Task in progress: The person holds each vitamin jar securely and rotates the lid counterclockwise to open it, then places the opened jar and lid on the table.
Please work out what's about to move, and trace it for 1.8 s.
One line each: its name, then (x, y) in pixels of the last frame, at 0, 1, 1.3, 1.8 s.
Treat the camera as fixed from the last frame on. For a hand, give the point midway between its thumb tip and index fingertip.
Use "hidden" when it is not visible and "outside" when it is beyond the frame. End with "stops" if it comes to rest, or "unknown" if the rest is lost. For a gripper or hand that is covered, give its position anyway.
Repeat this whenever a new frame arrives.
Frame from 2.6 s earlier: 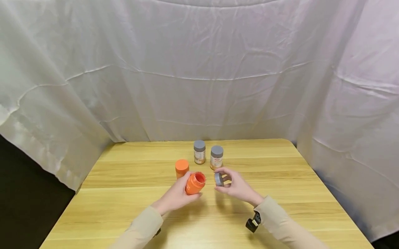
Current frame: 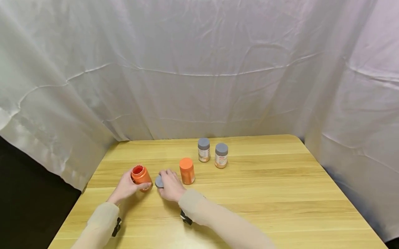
left hand: (149, 177) (147, 177) (148, 173) (145, 158)
right hand: (160, 182) (163, 179) (161, 179) (157, 170)

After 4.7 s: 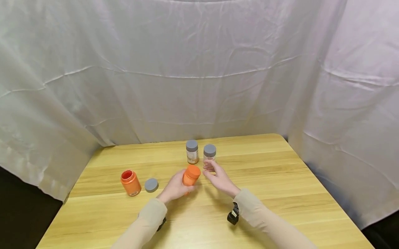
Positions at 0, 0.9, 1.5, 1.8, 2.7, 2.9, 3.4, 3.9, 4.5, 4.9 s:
orange vitamin jar: (190, 178) (196, 183) (197, 183) (198, 182) (200, 180) (200, 180) (201, 179) (200, 180) stops
orange jar lid: (194, 172) (201, 178) (203, 177) stops
left hand: (196, 182) (200, 190) (198, 189) (200, 186) (201, 183) (202, 183) (204, 184) (203, 186) stops
right hand: (204, 167) (203, 170) (204, 172) (204, 171) (206, 168) (207, 168) (207, 168) (205, 171) (202, 173) (202, 175)

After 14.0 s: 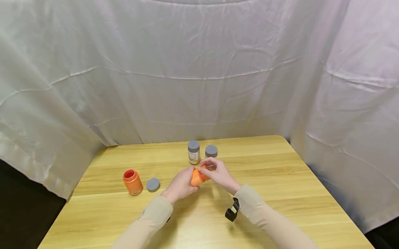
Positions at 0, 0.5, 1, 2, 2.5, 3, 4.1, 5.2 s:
orange vitamin jar: (196, 178) (197, 177) (195, 177) (195, 179) (195, 178) (194, 179) (192, 175) (175, 162)
orange jar lid: (204, 173) (204, 172) (204, 172) (202, 173) (203, 173) (202, 173) (205, 171) (203, 165)
left hand: (199, 181) (200, 180) (199, 181) (198, 181) (197, 181) (196, 182) (195, 178) (182, 162)

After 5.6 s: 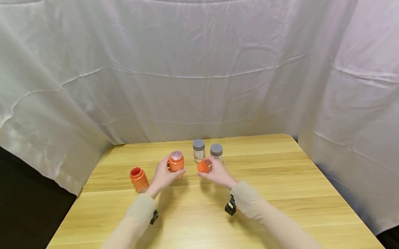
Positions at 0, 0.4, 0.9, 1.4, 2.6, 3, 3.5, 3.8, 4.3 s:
orange vitamin jar: (176, 163) (162, 181) (136, 199) (134, 200) (133, 201) stops
orange jar lid: (203, 167) (191, 178) (168, 194) (157, 201) (155, 205) stops
left hand: (183, 163) (169, 180) (144, 199) (141, 200) (139, 205) (139, 206) (139, 206) (139, 206) (134, 199)
right hand: (200, 169) (189, 180) (167, 196) (158, 201) (156, 206) (157, 206) (158, 207) (159, 207) (159, 202)

